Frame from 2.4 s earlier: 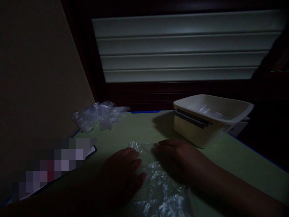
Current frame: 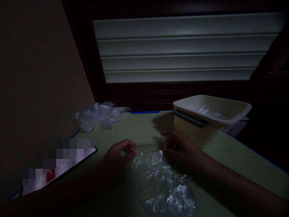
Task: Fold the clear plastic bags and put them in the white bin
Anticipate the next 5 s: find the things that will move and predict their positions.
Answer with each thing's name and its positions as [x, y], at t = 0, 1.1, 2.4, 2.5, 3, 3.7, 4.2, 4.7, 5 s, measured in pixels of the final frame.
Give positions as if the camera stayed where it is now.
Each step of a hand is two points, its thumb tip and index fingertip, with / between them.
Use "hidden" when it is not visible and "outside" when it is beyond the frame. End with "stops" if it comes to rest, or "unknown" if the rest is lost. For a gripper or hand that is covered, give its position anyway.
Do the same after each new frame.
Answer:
clear plastic bag: [162, 182] [164, 182] [162, 183] [162, 184] [160, 183] [165, 182] [164, 180] [158, 168] [156, 166]
left hand: [136, 151]/[136, 149] [134, 155]/[139, 160] [128, 164]/[135, 165] [129, 164]/[135, 165] [128, 166]/[134, 167] [127, 164]/[134, 166] [134, 156]/[140, 159] [140, 157]/[139, 151] [137, 150]/[136, 152]
right hand: [164, 150]/[160, 136] [172, 147]/[168, 151] [176, 152]/[169, 152] [165, 157]/[154, 152] [155, 177]/[150, 157] [168, 147]/[168, 151] [171, 147]/[168, 149] [173, 144]/[170, 143] [163, 144]/[163, 136]

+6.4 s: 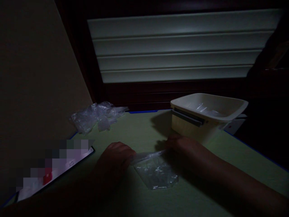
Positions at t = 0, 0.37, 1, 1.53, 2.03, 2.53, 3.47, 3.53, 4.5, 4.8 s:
clear plastic bag: [155, 169] [155, 172] [153, 172] [151, 171] [154, 171] [159, 172] [152, 165] stops
left hand: [131, 157]/[135, 161] [129, 161]/[138, 161] [134, 161]/[140, 161] [129, 174]/[143, 169] [129, 179]/[141, 169] [129, 174]/[138, 171] [137, 158]/[137, 160] [136, 156]/[136, 160] [137, 162]/[139, 160] [138, 162]/[138, 159]

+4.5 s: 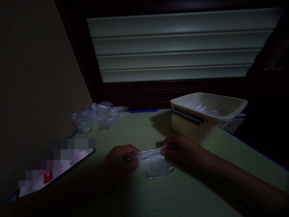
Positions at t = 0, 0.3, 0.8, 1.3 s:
left hand: [137, 161]/[139, 159] [138, 161]/[138, 158] [135, 160]/[137, 160] [133, 160]/[136, 166]

